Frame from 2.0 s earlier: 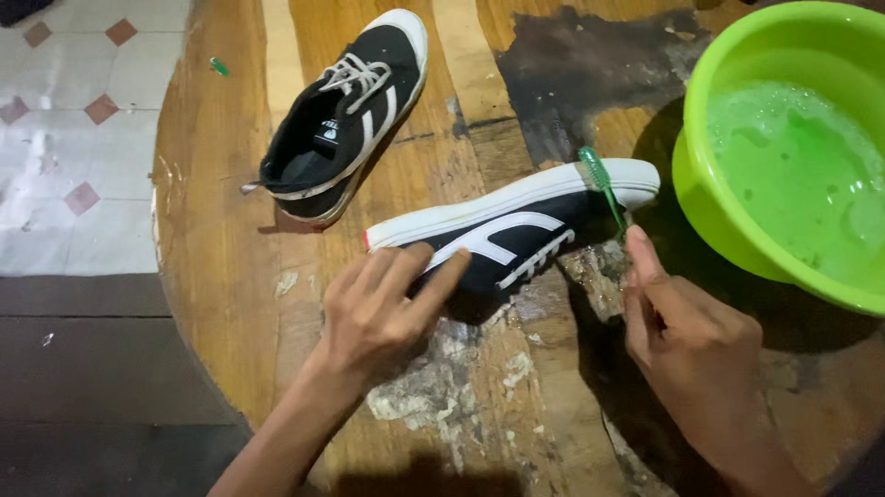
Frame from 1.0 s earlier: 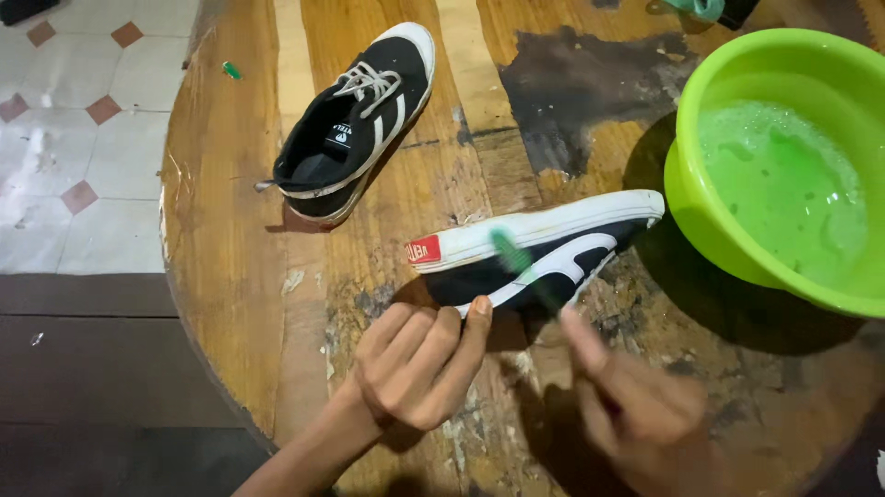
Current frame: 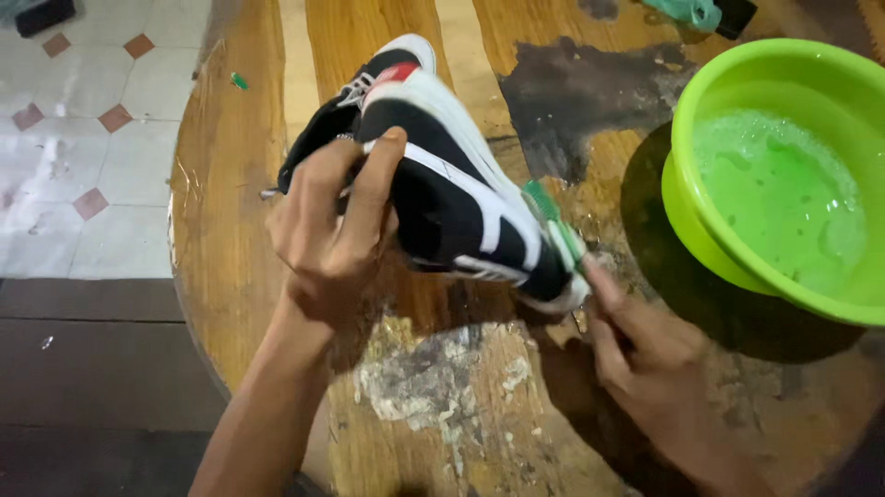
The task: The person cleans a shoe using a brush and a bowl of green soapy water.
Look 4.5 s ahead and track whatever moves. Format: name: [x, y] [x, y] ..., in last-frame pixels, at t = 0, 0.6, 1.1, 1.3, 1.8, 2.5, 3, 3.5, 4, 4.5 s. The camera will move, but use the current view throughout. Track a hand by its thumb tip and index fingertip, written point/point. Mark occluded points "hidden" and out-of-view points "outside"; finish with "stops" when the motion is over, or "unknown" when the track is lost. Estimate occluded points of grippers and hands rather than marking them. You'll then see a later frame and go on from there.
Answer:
black and white sneaker: [463, 193] [500, 96] [583, 219] [569, 235] [527, 255] [502, 272] [483, 264] [474, 266] stops
green toothbrush: [564, 235] [622, 254] [654, 299] [649, 304] [614, 332] [587, 403] [611, 336] [603, 337] [580, 366] [551, 374]
left hand: [357, 181]/[395, 137] [437, 8]/outside [554, 257]/[553, 227] [495, 339]/[533, 274] [508, 345]/[484, 264] [458, 329]/[444, 259] [433, 307]/[450, 249] [432, 308]/[444, 250] [425, 305]/[438, 250] [430, 304]/[435, 236]
right hand: [595, 309]/[592, 265] [620, 307]/[650, 260] [682, 368]/[677, 416] [644, 422]/[691, 347] [688, 379]/[685, 355] [726, 402]/[699, 385] [730, 391]/[691, 362] [684, 426]/[662, 387] [666, 420]/[660, 378] [597, 492]/[611, 394]

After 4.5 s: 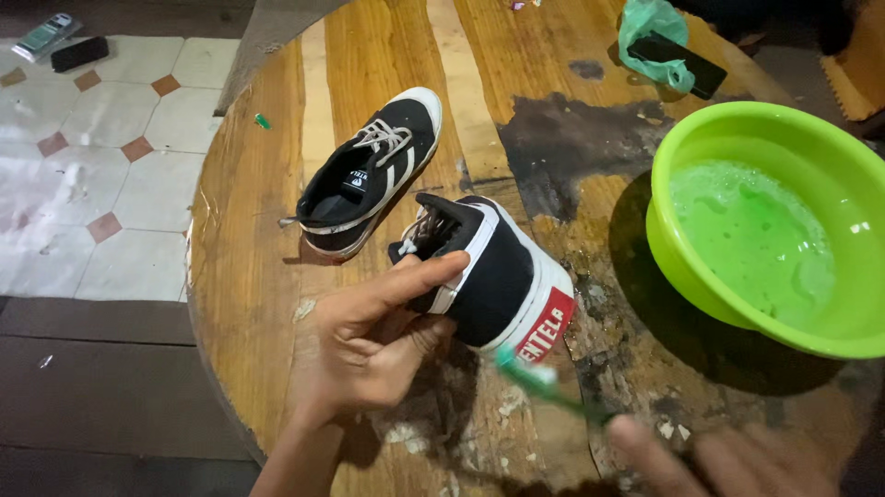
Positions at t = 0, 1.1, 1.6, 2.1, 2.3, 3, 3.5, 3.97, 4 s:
black and white sneaker: [491, 280] [514, 269] [514, 272] [512, 271] [508, 271] [512, 282] [515, 293] [489, 293] [487, 296]
green toothbrush: [556, 393] [565, 375] [560, 377] [560, 383] [578, 386] [578, 392] [596, 396] [570, 337] [569, 350]
left hand: [453, 319]/[461, 259] [484, 313]/[479, 247] [484, 312]/[480, 245] [484, 316]/[480, 247] [483, 318]/[481, 249] [476, 325]/[483, 262] [462, 322]/[481, 305] [438, 337]/[483, 304] [434, 345]/[481, 310]
right hand: outside/[611, 411] [637, 425]/[620, 396] [625, 459]/[611, 393] [626, 450]/[609, 397] [630, 438]/[620, 404] [659, 442]/[647, 398] [690, 485]/[679, 405] [627, 409]/[613, 367] [624, 415]/[609, 374]

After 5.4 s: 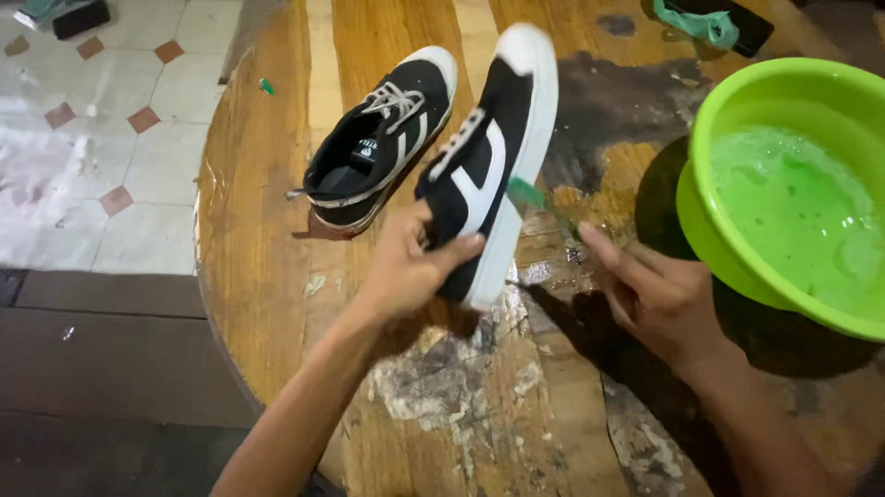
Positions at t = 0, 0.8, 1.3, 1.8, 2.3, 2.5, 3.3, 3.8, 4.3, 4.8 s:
black and white sneaker: [491, 168] [507, 160] [500, 172] [492, 177] [491, 179] [492, 179] [496, 188] [497, 192] [502, 195] [507, 194]
green toothbrush: [556, 211] [531, 246] [537, 232] [528, 271] [525, 270] [527, 264] [518, 283] [528, 249] [513, 254] [515, 264]
left hand: [480, 246]/[482, 220] [489, 213]/[485, 195] [489, 215]/[486, 202] [485, 208]/[490, 184] [486, 210]/[490, 186] [485, 212]/[489, 189] [481, 225]/[485, 218] [470, 211]/[456, 240] [474, 218]/[451, 244] [480, 219]/[462, 237]
right hand: [593, 258]/[579, 232] [587, 269]/[569, 262] [589, 275]/[562, 251] [603, 298]/[569, 284] [595, 297]/[565, 278] [601, 297]/[566, 277] [591, 304]/[562, 278] [587, 282]/[563, 256] [571, 289]/[542, 271] [582, 296]/[547, 278]

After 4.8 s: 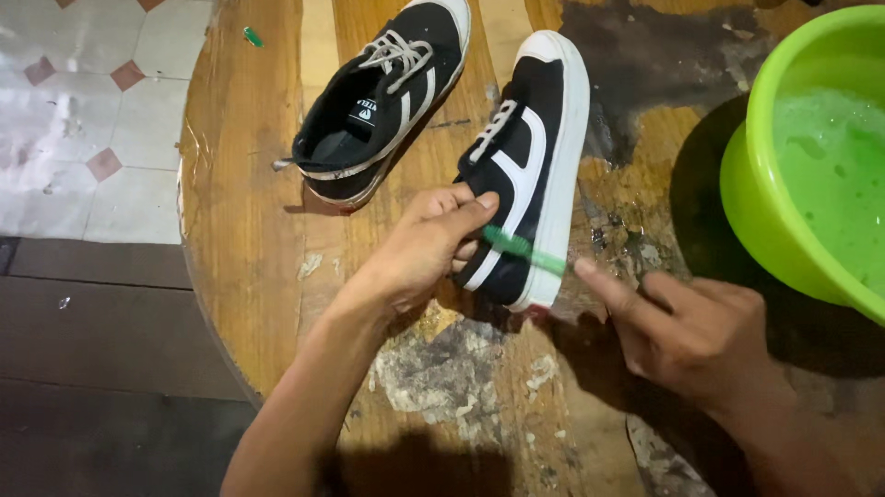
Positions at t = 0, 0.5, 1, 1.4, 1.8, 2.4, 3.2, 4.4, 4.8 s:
black and white sneaker: [528, 173] [530, 169] [543, 171] [541, 171] [543, 171] [540, 173] [539, 186] [508, 208] [492, 207]
green toothbrush: [535, 255] [551, 262] [565, 255] [544, 295] [554, 267] [555, 258] [545, 278] [587, 198] [590, 186]
left hand: [495, 201]/[473, 223] [499, 200]/[466, 218] [513, 201]/[477, 223] [513, 204]/[479, 223] [514, 204]/[477, 225] [514, 206]/[486, 225] [509, 219]/[472, 231] [468, 232]/[458, 232] [444, 219]/[413, 220]
right hand: [613, 295]/[572, 274] [630, 300]/[594, 276] [645, 297]/[612, 279] [632, 312]/[598, 290] [645, 301]/[600, 279] [635, 304]/[609, 279] [637, 299]/[608, 275] [654, 253]/[622, 220] [647, 257]/[626, 214]

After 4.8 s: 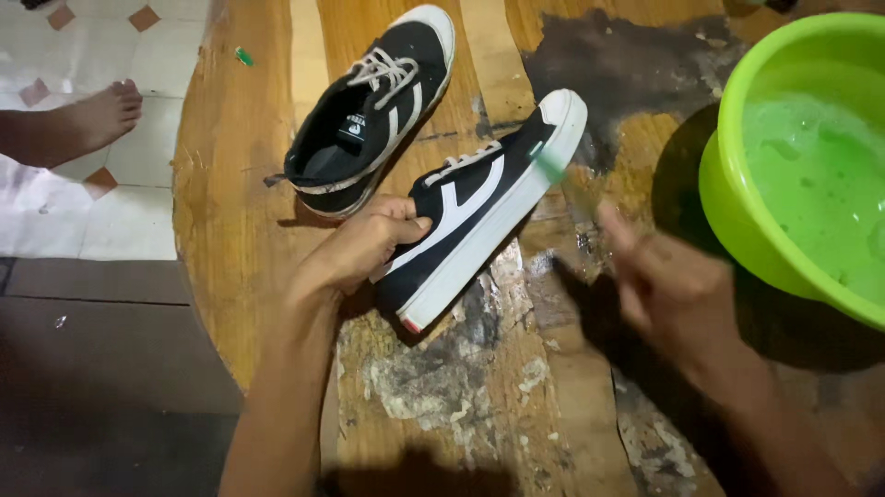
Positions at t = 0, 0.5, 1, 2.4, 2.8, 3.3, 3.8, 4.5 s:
black and white sneaker: [478, 211] [482, 213] [503, 221] [498, 218] [495, 216] [491, 210] [487, 206] [476, 222]
green toothbrush: [573, 189] [560, 198] [534, 223] [512, 258] [548, 218] [524, 246] [520, 248] [560, 209]
left hand: [432, 224]/[402, 226] [432, 216]/[435, 230] [470, 224]/[463, 246] [444, 194]/[458, 225] [447, 191]/[459, 211] [451, 200]/[465, 204] [448, 200]/[465, 202] [441, 212]/[454, 219]
right hand: [630, 256]/[606, 215] [628, 271]/[597, 228] [618, 283]/[586, 243] [571, 311]/[551, 274] [611, 283]/[582, 253] [602, 299]/[569, 263] [598, 293]/[578, 260] [628, 280]/[598, 239]

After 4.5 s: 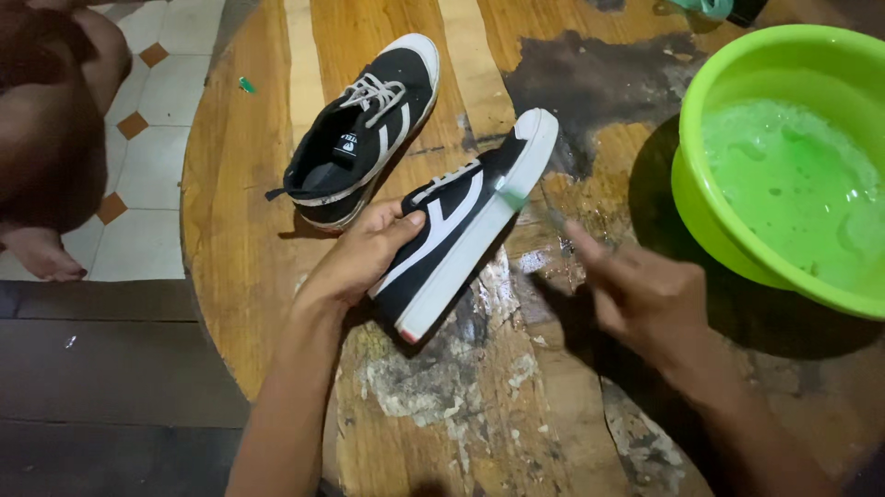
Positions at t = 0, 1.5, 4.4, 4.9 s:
black and white sneaker: [460, 225] [460, 242] [494, 222] [511, 213]
green toothbrush: [536, 210] [688, 129] hidden hidden
left hand: [428, 216]/[440, 223] [416, 221]/[422, 239] [437, 336]/[452, 296] [514, 299]/[517, 278]
right hand: [603, 274]/[570, 235] [732, 221]/[732, 174] unknown

